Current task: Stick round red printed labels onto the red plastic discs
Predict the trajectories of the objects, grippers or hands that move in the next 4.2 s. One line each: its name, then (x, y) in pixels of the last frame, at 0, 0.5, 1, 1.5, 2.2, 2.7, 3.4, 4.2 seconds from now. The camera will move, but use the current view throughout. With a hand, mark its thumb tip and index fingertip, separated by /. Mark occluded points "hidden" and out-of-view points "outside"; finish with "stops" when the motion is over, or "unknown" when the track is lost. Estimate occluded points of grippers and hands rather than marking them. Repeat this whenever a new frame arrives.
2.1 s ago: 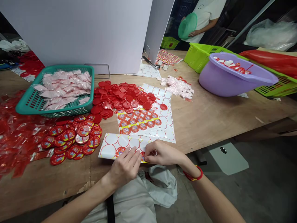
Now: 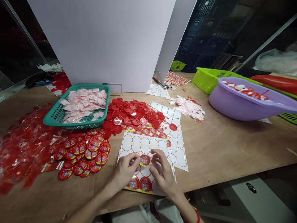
round red printed label: (145, 160) (153, 148) (162, 140) (145, 144) (139, 149) (139, 149) (139, 149) (144, 147)
red plastic disc: hidden hidden (140, 143) (139, 150) (139, 150) (139, 150) (139, 150) (144, 148)
left hand: (142, 159)/(142, 166) (134, 121)/(139, 121) (138, 137)/(140, 133) (138, 155)/(138, 146) (139, 156)/(138, 147) (139, 156)/(138, 147) (140, 154)/(142, 147) (145, 149)/(142, 150)
right hand: (149, 164)/(148, 155) (154, 152)/(154, 151) (157, 151)/(162, 145) (147, 149)/(147, 145) (143, 147)/(142, 149) (142, 148)/(141, 149) (140, 148)/(139, 143) (147, 149)/(147, 152)

